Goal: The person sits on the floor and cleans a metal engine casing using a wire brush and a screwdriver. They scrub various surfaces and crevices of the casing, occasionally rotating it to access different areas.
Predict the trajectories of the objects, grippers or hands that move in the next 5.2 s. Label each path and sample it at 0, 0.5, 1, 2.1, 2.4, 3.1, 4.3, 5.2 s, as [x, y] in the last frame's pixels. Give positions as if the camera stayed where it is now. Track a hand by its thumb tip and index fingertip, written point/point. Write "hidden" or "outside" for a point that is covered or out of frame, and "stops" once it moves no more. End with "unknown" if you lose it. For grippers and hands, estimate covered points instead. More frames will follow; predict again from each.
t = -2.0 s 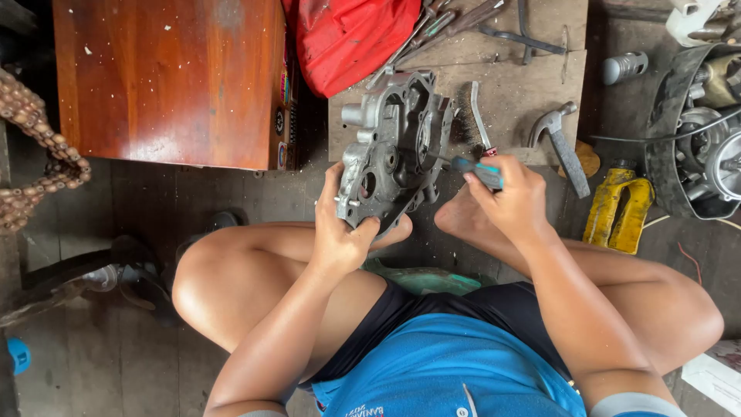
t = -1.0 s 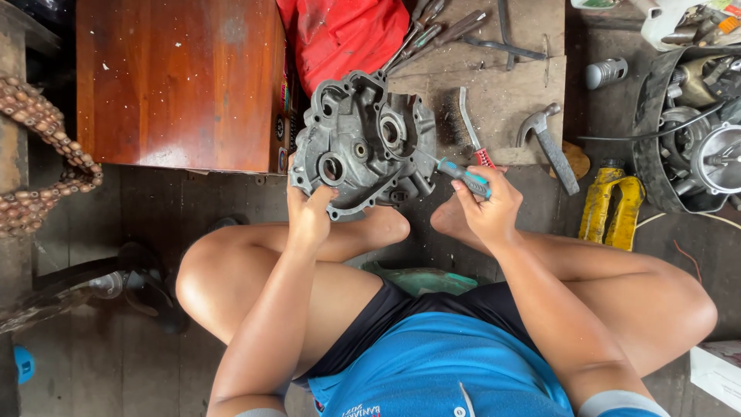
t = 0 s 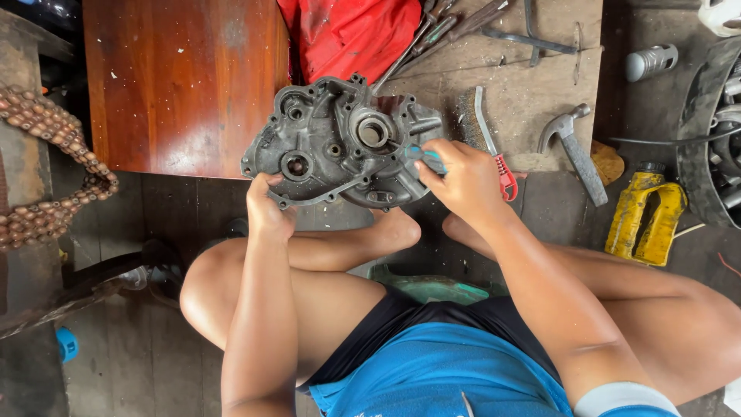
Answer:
gray metal engine casing: [344, 144] [356, 152] [380, 164] [367, 166] [383, 173] [407, 177] [386, 167] [391, 171]
teal and gray handled screwdriver: [421, 155] [484, 155] [476, 186] [500, 132] stops
wire brush with red handle: [486, 139] [486, 139] [486, 139] [482, 136] [483, 138] [457, 167] [457, 179] [451, 165]
left hand: [278, 181]/[278, 170] [314, 196]/[301, 163] [344, 234]/[341, 179] [329, 206]/[319, 181] [352, 222]/[332, 180] [405, 254]/[374, 193] [341, 228]/[339, 172] [343, 237]/[345, 178]
right hand: [416, 161]/[425, 152] [513, 161]/[510, 153] [496, 195]/[507, 181] [486, 178]/[503, 160] [479, 185]/[490, 173] [443, 219]/[460, 168] [493, 201]/[475, 183] [496, 187]/[485, 178]

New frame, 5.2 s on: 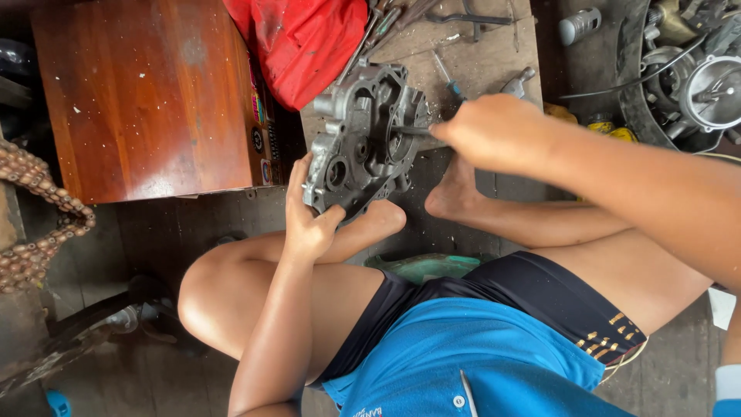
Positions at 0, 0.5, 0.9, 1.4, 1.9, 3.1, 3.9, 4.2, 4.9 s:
gray metal engine casing: [365, 141] [387, 140] [384, 138] [373, 141] [343, 138] [353, 145] [365, 144] stops
wire brush with red handle: [419, 133] [438, 150] [438, 132] [457, 167] [428, 124] [374, 125] [376, 124] [374, 127] [360, 173]
left hand: [330, 213]/[323, 156] [346, 216]/[342, 157] [343, 211]/[345, 158] [327, 196]/[322, 152] [312, 185]/[302, 163] [336, 180]/[311, 158] [368, 181]/[313, 148] [359, 191]/[310, 155] [341, 189]/[305, 159]
right hand: [463, 141]/[452, 137] [467, 187]/[447, 156] [489, 128]/[480, 138] [495, 169]/[495, 174] [444, 179]/[444, 145] [395, 173]/[388, 141] [408, 185]/[393, 135] [406, 182]/[387, 144] [396, 234]/[380, 199]

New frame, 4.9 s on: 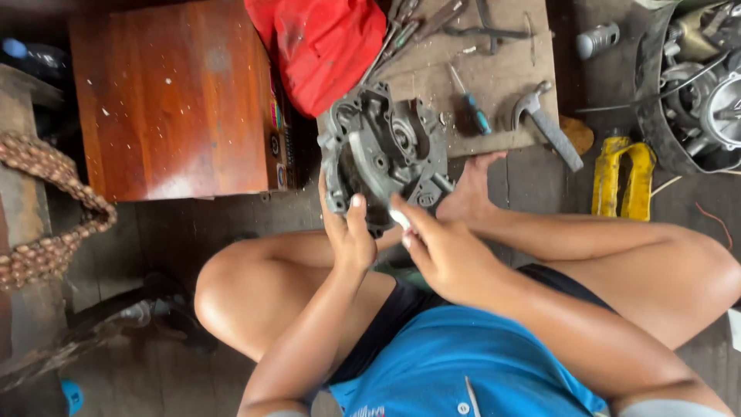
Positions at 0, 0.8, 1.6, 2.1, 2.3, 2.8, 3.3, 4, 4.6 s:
wire brush with red handle: [374, 180] [361, 186] [368, 201] [378, 141] [395, 144] [408, 156] [407, 159] [400, 160] [401, 172]
left hand: [354, 195]/[320, 165] [337, 185]/[307, 158] [323, 179]/[307, 149] [323, 180]/[309, 148] [364, 195]/[331, 163] [382, 204]/[339, 170] [377, 203]/[339, 168] [360, 197]/[327, 166] [371, 198]/[334, 166]
right hand: [407, 241]/[393, 206] [410, 238]/[385, 207] [422, 228]/[405, 210] [422, 181]/[401, 153] [434, 194]/[419, 161] [440, 203]/[430, 173] [430, 222]/[423, 192] [436, 208]/[424, 178] [436, 220]/[422, 186]

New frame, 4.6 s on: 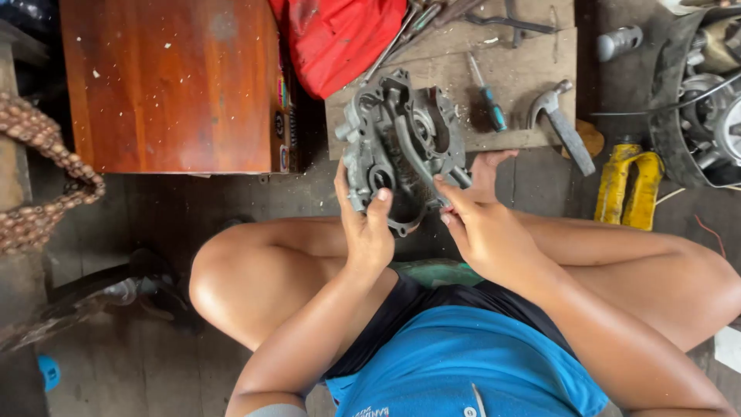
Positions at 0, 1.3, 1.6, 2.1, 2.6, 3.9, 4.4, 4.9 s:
gray metal engine casing: [399, 148] [404, 151] [395, 149] [396, 148] [386, 156] [400, 157] [408, 160] [406, 170]
wire brush with red handle: [416, 164] [412, 163] [411, 176] [445, 122] [431, 84] [432, 124] [446, 65] [415, 71]
left hand: [385, 190]/[346, 153] [402, 206]/[347, 160] [378, 197]/[337, 153] [390, 202]/[352, 144] [377, 204]/[341, 153] [391, 215]/[352, 155] [404, 223]/[360, 158] [404, 221]/[360, 158]
right hand: [448, 217]/[436, 180] [443, 214]/[425, 177] [459, 228]/[433, 195] [457, 181]/[456, 139] [443, 134]/[442, 101] [441, 175]/[443, 137] [452, 106]/[450, 75] [439, 141]/[429, 99]

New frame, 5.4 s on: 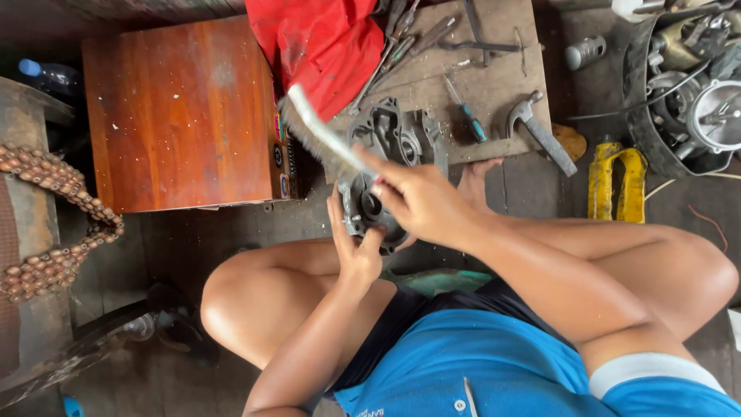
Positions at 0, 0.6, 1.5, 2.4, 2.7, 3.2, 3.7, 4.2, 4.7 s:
gray metal engine casing: [387, 162] [384, 175] [389, 184] [378, 169] [379, 171] [378, 172] [381, 171] [375, 168] [374, 169]
wire brush with red handle: [325, 137] [362, 157] [374, 94] [442, 180] [419, 158] [413, 168] [442, 144] [437, 150] [440, 157]
left hand: [381, 230]/[339, 181] [378, 227]/[336, 176] [381, 230]/[343, 175] [359, 205]/[330, 166] [363, 208]/[331, 165] [360, 215]/[326, 172] [358, 208]/[321, 162] [349, 209]/[323, 169] [348, 212]/[321, 168]
right hand: [382, 188]/[353, 142] [411, 201]/[394, 170] [415, 140]/[397, 106] [461, 223]/[457, 205] [443, 198]/[437, 172] [436, 194]/[428, 172] [455, 179]/[452, 147] [451, 189]/[447, 152] [455, 194]/[450, 163]

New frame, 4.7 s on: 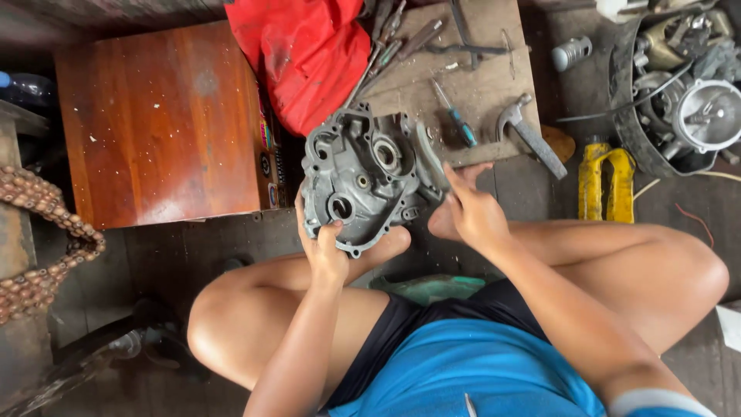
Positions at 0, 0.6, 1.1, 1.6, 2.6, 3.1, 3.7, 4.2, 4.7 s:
gray metal engine casing: [364, 180] [361, 175] [364, 179] [371, 181] [350, 163] [355, 166] [356, 169] [366, 170] [370, 163]
wire brush with red handle: [431, 162] [425, 175] [384, 105] [407, 121] [450, 131] [403, 127] [396, 103] [402, 102] [405, 99]
left hand: [338, 225]/[308, 180] [337, 221]/[308, 172] [349, 226]/[314, 174] [348, 235]/[321, 174] [293, 182]/[278, 170] [315, 211]/[294, 166] [320, 214]/[300, 166] [337, 213]/[315, 161] [345, 211]/[324, 157]
right hand: [447, 200]/[441, 167] [451, 210]/[445, 197] [405, 147]/[392, 117] [424, 158]/[417, 137] [461, 185]/[460, 145] [423, 169]/[411, 133] [400, 141]/[400, 113] [399, 143]/[398, 113] [411, 125]/[411, 102]

